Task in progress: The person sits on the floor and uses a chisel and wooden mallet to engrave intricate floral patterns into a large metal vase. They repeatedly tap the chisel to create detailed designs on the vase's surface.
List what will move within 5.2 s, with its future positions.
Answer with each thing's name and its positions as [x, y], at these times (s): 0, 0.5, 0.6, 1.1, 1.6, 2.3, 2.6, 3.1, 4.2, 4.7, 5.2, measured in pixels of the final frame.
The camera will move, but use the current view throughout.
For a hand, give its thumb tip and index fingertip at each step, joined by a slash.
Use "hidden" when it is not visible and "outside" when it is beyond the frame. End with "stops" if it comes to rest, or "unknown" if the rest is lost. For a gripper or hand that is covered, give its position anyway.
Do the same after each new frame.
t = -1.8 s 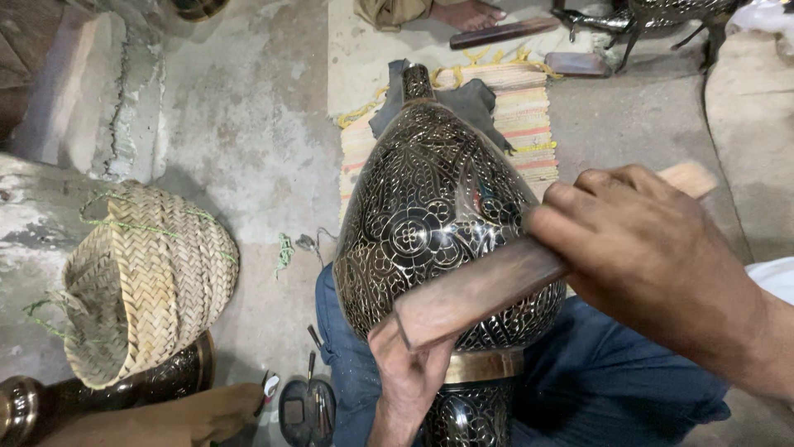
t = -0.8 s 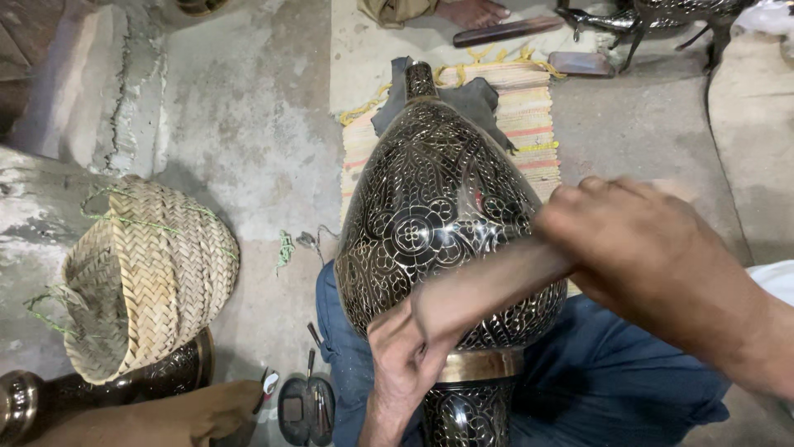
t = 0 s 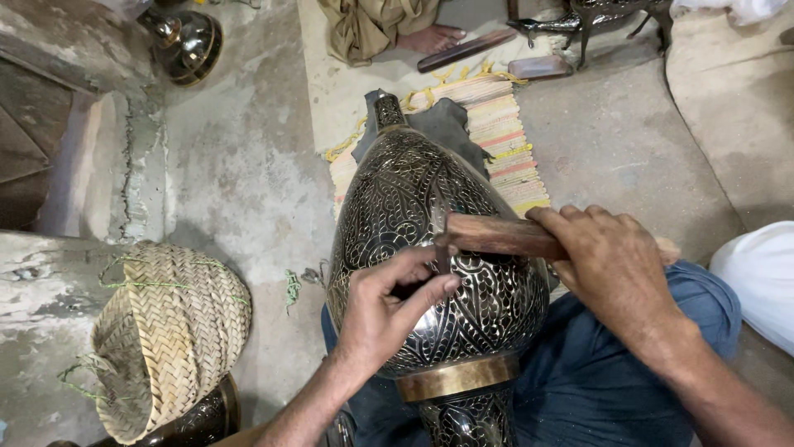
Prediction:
wooden mallet stick: [552, 241] [559, 236] [596, 199] [547, 244] [552, 241] [552, 242] [552, 243] [562, 244] [567, 246] [567, 259] [606, 253]
small metal chisel: [443, 258] [449, 277] [456, 272] [446, 283] [447, 281] [452, 276] [451, 278] [460, 270] [471, 272] [465, 283] [480, 274]
left hand: [446, 286]/[442, 262] [456, 300]/[451, 275] [455, 299]/[452, 273] [456, 300]/[451, 280] [458, 300]/[450, 274] [455, 298]/[455, 266] [458, 300]/[454, 271] [455, 298]/[455, 263] [462, 301]/[468, 262] stops
right hand: [556, 262]/[540, 212] [557, 239]/[563, 216] [552, 236]/[561, 207] [552, 246]/[553, 226] [574, 248]/[568, 217] [559, 243]/[562, 223] [566, 251]/[562, 227] [569, 248]/[570, 219] [598, 282]/[576, 246] [583, 274]/[582, 238] [568, 266]/[587, 238]

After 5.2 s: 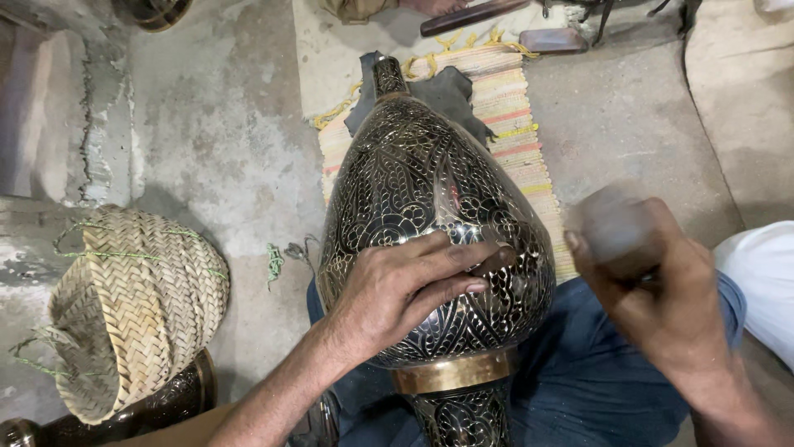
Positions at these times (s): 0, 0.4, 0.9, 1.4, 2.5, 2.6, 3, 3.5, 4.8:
wooden mallet stick: [623, 242] [582, 254] [690, 239] [605, 254] [623, 248] [596, 255] [587, 253] [584, 253] [577, 242]
left hand: [467, 294]/[477, 252] [477, 289]/[477, 251] [478, 293]/[491, 259] [478, 291]/[489, 255] [480, 289]/[493, 249] [482, 287]/[492, 246] [482, 286]/[493, 247] [484, 285]/[493, 245] [481, 279]/[486, 242]
right hand: [581, 255]/[603, 226] [599, 281]/[606, 242] [602, 242]/[622, 220] [608, 256]/[620, 228] [579, 261]/[592, 247] [587, 266]/[603, 236] [591, 273]/[598, 239] [591, 273]/[601, 240] [586, 274]/[592, 233]

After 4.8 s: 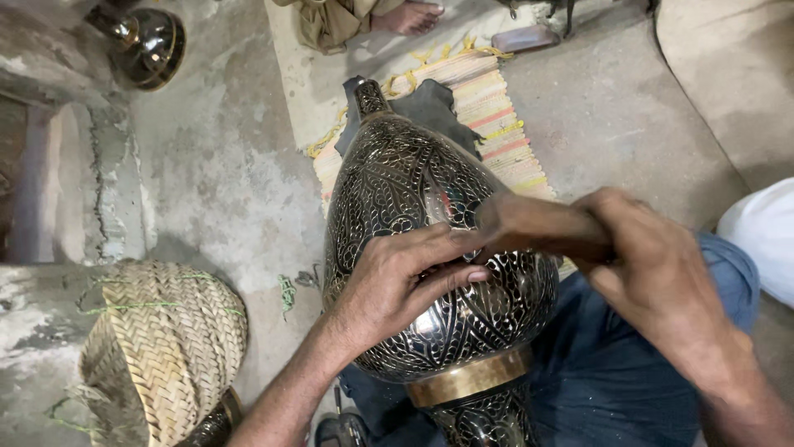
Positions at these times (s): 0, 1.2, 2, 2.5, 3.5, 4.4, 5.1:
wooden mallet stick: [573, 231] [563, 190] [596, 172] [601, 156] [620, 143] [568, 214] [564, 213]
small metal chisel: [481, 255] [469, 231] [471, 233] [471, 230] [474, 228] [470, 243] [468, 242]
left hand: [477, 283]/[479, 244] [468, 265]/[465, 231] [469, 266]/[467, 228] [467, 263]/[469, 233] [471, 262]/[470, 225] [474, 265]/[474, 236] [470, 265]/[467, 238]
right hand: [588, 262]/[586, 220] [569, 221]/[565, 184] [560, 209]/[566, 180] [579, 213]/[592, 210] [570, 186]/[588, 165] [587, 227]/[574, 194] [566, 222]/[570, 197]

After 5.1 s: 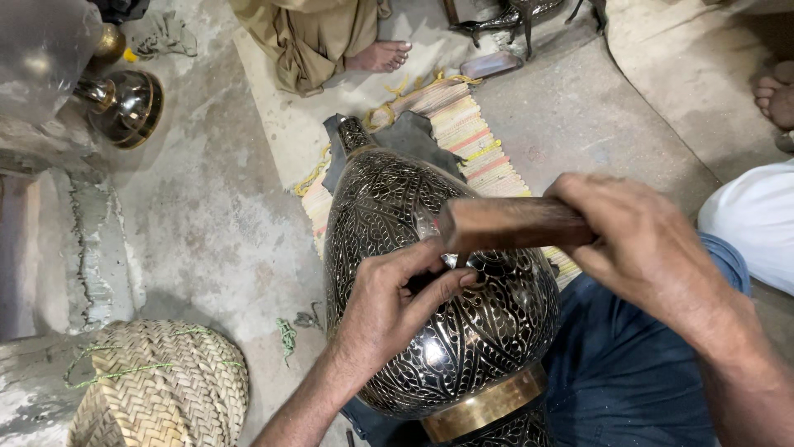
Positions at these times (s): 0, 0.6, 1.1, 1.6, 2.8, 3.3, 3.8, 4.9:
wooden mallet stick: [552, 222] [565, 194] [595, 152] [568, 187] [553, 209] [531, 210] [535, 169] [501, 199]
small metal chisel: [462, 260] [466, 249] [460, 242] [465, 244] [467, 246] [442, 254] [432, 251] [436, 258]
left hand: [467, 282]/[460, 256] [461, 286]/[457, 254] [460, 276]/[457, 243] [464, 277]/[455, 246] [469, 277]/[462, 238] [449, 289]/[447, 254] [443, 277]/[433, 251] [450, 285]/[439, 269]
right hand: [555, 231]/[556, 206] [563, 232]/[562, 207] [555, 191]/[572, 168] [565, 215]/[563, 196] [572, 225]/[557, 193] [547, 229]/[543, 205] [534, 185]/[533, 155] [511, 208]/[501, 180]

